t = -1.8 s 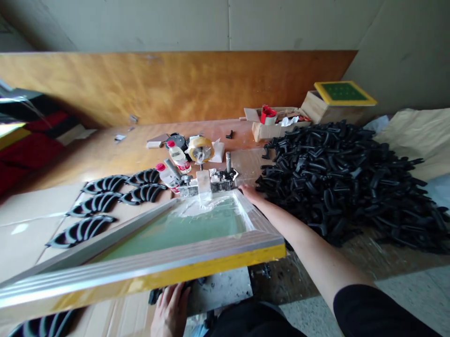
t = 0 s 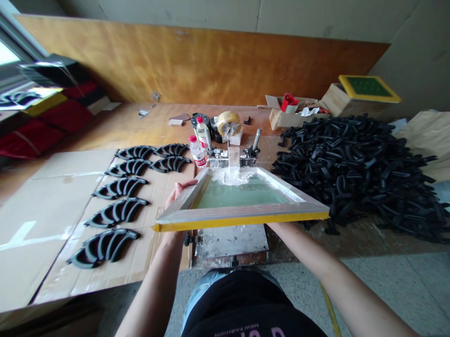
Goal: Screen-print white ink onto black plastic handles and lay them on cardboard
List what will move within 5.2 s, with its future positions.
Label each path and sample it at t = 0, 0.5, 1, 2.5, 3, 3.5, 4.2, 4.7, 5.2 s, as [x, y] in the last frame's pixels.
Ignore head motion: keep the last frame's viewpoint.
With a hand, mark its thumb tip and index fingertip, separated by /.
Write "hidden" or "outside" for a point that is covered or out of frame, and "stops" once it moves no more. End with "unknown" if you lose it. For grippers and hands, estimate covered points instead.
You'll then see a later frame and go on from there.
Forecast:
screen-printing frame with green mesh: [238, 196] [235, 218] [234, 217] [232, 173] [232, 173] [232, 173] [237, 208] [235, 217] [236, 218]
small wooden squeegee: [234, 156] [233, 168] [232, 186] [235, 155] [235, 155] [235, 155] [235, 155] [233, 198] [229, 184]
black plastic handle: hidden hidden hidden [219, 207] [198, 217] [175, 228] stops
black plastic handle: hidden hidden hidden hidden [273, 214] [277, 201] hidden hidden hidden
left hand: [178, 185]/[195, 185] [205, 219]/[201, 208] [205, 220]/[202, 211] [223, 214]/[229, 216] unknown

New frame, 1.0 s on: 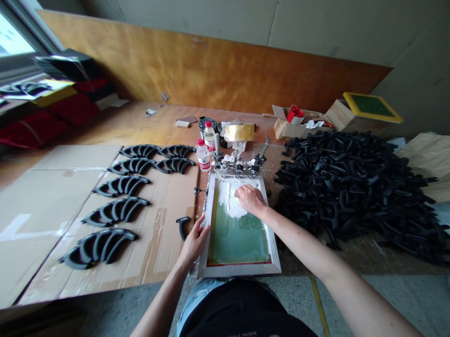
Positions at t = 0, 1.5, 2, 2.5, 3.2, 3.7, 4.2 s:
screen-printing frame with green mesh: [238, 225] [245, 182] [245, 182] [245, 182] [245, 217] [239, 225] [240, 226]
small wooden squeegee: [238, 193] [244, 163] [244, 163] [244, 163] [244, 163] [241, 206] [237, 192]
black plastic handle: hidden [224, 214] [201, 223] [178, 232] stops
black plastic handle: hidden hidden [276, 224] [282, 212] hidden hidden hidden
left hand: [209, 226]/[205, 216] [228, 221]/[233, 224] unknown
right hand: [243, 197]/[241, 196] [232, 223]/[233, 220] [277, 222]/[273, 219] [282, 219]/[278, 201] unknown

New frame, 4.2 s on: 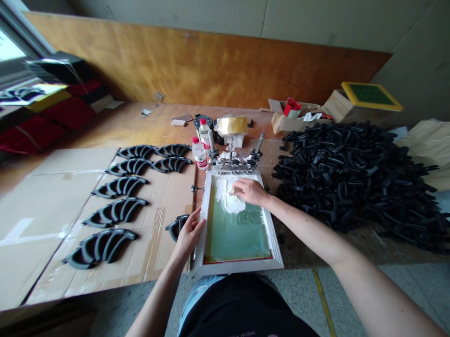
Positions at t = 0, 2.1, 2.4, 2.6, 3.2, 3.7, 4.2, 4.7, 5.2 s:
screen-printing frame with green mesh: [237, 222] [241, 180] [238, 222] [237, 223] [237, 221] [239, 213] [237, 177] stops
small wooden squeegee: [231, 188] [238, 158] [238, 158] [238, 173] [236, 200] [241, 162] stops
black plastic handle: hidden [233, 203] hidden hidden hidden hidden [233, 204] [163, 250] [166, 244]
black plastic handle: hidden hidden hidden hidden hidden hidden hidden [275, 206] [239, 201]
left hand: [206, 219]/[201, 210] [187, 172]/[199, 171] [201, 213]/[204, 209] [209, 220]/[203, 210] [207, 220]/[204, 211] [192, 197]/[201, 197] [222, 213]/[229, 215] [161, 246]/[167, 255] [177, 189]/[183, 197]
right hand: [235, 195]/[231, 190] [232, 209]/[228, 198] [264, 182]/[263, 176] [242, 177]/[241, 166] [241, 202]/[235, 204] [259, 160]/[258, 151] [233, 215]/[234, 212] [280, 200]/[279, 192] [246, 204]/[240, 203]

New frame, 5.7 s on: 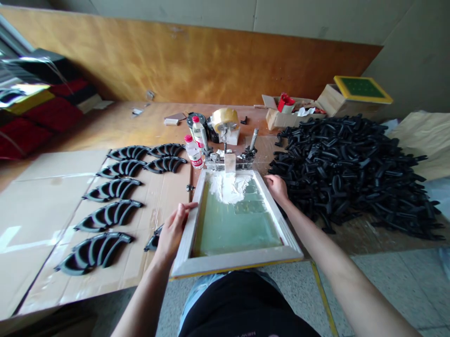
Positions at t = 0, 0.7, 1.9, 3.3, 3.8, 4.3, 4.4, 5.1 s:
screen-printing frame with green mesh: [233, 216] [232, 218] [224, 175] [233, 184] [239, 187] [235, 209] [232, 217] [231, 218]
small wooden squeegee: [230, 164] [230, 192] [230, 159] [230, 159] [230, 159] [230, 159] [230, 159] [229, 191]
black plastic handle: hidden hidden [206, 223] hidden [138, 259] stops
left hand: [184, 205]/[195, 205] [202, 219]/[200, 212] [216, 220]/[224, 224] [171, 180]/[190, 178] [171, 180]/[189, 176] [182, 202]/[195, 202] [191, 212]/[198, 209] [201, 219]/[198, 211]
right hand: [264, 179]/[258, 179] [236, 198]/[235, 202] [221, 227]/[220, 225] unknown

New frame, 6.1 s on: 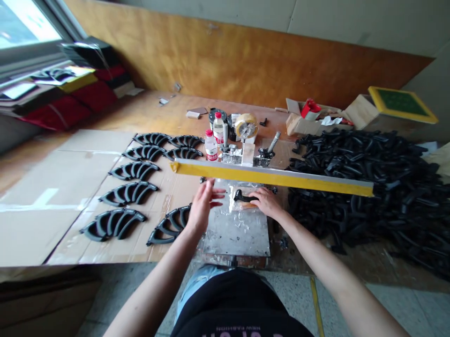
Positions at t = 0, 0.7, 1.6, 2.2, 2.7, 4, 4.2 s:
black plastic handle: [184, 215] [184, 215] [169, 209] [170, 210] [175, 204] [185, 165] [188, 166]
black plastic handle: [176, 220] [176, 220] [159, 216] [160, 217] [165, 209] [176, 165] [179, 166]
black plastic handle: [169, 225] [169, 225] [149, 223] [148, 224] [155, 216] [167, 166] [169, 168]
black plastic handle: [162, 230] [162, 230] [138, 229] [138, 229] [145, 221] [161, 169] [163, 171]
black plastic handle: [155, 238] [143, 253] [129, 238] [130, 236] [137, 227] [154, 172] [156, 173]
black plastic handle: [243, 198] [148, 214] [106, 197] [100, 195] [80, 179] stops
left hand: [214, 185]/[221, 185] [155, 247]/[167, 257] [159, 234]/[159, 229] [160, 230]/[159, 227] [158, 228]/[160, 227] [169, 176]/[168, 175] unknown
right hand: [250, 203]/[248, 198] [181, 222]/[188, 218] [171, 217]/[171, 209] [173, 218]/[174, 214] [163, 229]/[167, 222] [175, 177]/[176, 175] [177, 179]/[179, 175]

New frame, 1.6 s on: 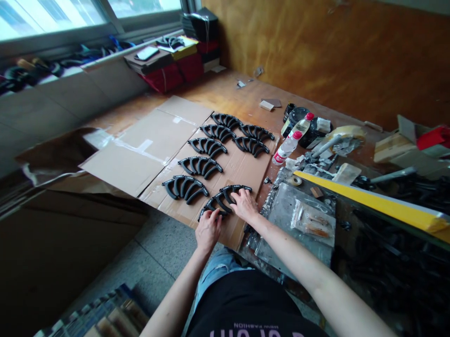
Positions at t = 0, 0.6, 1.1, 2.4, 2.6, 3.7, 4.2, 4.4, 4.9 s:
black plastic handle: [229, 195] [230, 196] [235, 192] [253, 156] [255, 158] [269, 169] stops
black plastic handle: [222, 199] [221, 200] [227, 193] [246, 153] [247, 155] [260, 163] stops
black plastic handle: [216, 203] [214, 203] [220, 197] [239, 153] [239, 155] [251, 160] stops
black plastic handle: [210, 207] [209, 206] [214, 200] [233, 154] [233, 156] [242, 157] stops
black plastic handle: [204, 213] [203, 210] [208, 203] [228, 155] [228, 156] [235, 157] stops
black plastic handle: [241, 189] [234, 184] [231, 165] [231, 165] [231, 165] [231, 165] [231, 165] [231, 165] [267, 222]
black plastic handle: hidden hidden hidden hidden hidden hidden [395, 300] [379, 285] [399, 303]
left hand: [220, 216]/[219, 210] [220, 212]/[218, 208] [220, 210]/[218, 208] [237, 164]/[234, 161] unknown
right hand: [232, 205]/[233, 197] [233, 206]/[233, 202] [223, 213]/[226, 206] [241, 166]/[240, 163] [242, 168]/[242, 164] unknown

